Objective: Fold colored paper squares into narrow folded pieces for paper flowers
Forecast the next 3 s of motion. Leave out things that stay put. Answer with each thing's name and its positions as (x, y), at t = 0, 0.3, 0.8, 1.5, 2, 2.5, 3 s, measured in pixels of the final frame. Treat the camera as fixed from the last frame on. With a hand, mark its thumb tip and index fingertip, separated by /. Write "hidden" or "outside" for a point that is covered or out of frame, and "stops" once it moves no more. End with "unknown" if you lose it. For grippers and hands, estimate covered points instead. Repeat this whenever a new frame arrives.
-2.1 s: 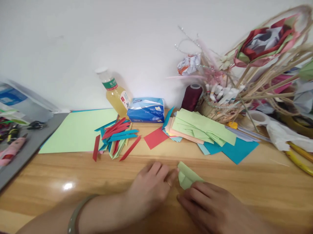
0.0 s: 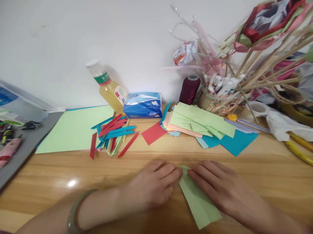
light green paper piece: (198, 200) (198, 199) (196, 200) (196, 199) (189, 194) (188, 162) (187, 160)
left hand: (176, 184)/(181, 176) (174, 183)/(181, 175) (179, 182)/(185, 176) (176, 181)/(185, 176) (171, 179)/(187, 169) (176, 183)/(179, 179) (176, 183)/(179, 180)
right hand: (203, 178)/(192, 179) (200, 178)/(191, 179) (198, 177)/(186, 177) (203, 178)/(190, 176) (205, 197)/(209, 210) (195, 174)/(192, 176) (192, 171)/(193, 178)

